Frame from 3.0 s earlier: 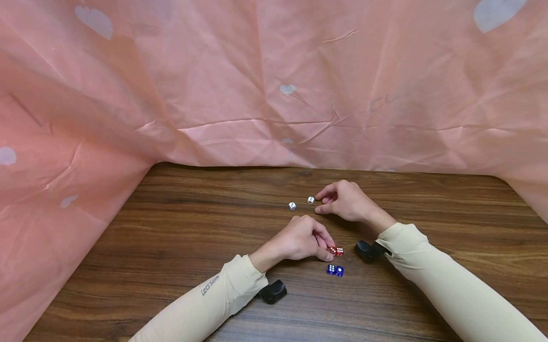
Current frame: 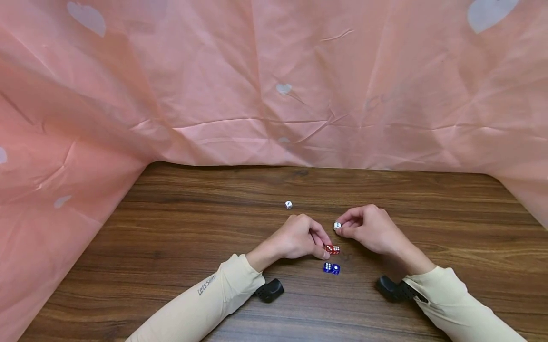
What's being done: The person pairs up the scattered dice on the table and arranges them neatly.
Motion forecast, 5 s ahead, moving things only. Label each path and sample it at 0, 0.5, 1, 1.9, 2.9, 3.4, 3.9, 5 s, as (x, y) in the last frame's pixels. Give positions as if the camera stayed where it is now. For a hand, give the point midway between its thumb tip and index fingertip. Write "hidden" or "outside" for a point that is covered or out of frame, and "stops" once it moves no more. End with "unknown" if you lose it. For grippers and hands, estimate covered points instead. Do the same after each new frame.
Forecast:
left hand: (335, 253) (335, 253) (335, 253) (335, 253) (329, 236) (309, 207) (298, 205) (293, 206)

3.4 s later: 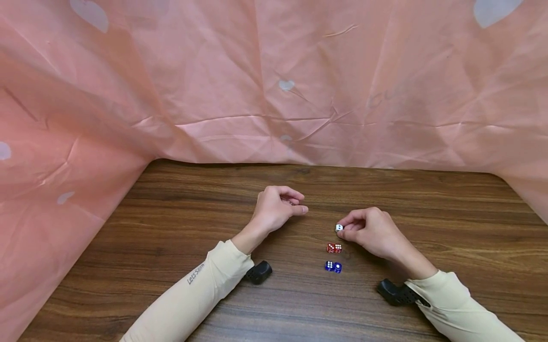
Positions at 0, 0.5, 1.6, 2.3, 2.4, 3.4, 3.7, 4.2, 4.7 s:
white die: (290, 203) (289, 204) (287, 203) (289, 204) (289, 204) (291, 204) (302, 210) (319, 222) (332, 226)
left hand: (311, 205) (299, 203) (295, 204) (297, 205) (297, 205) (299, 207) (310, 214) (328, 224) (338, 229)

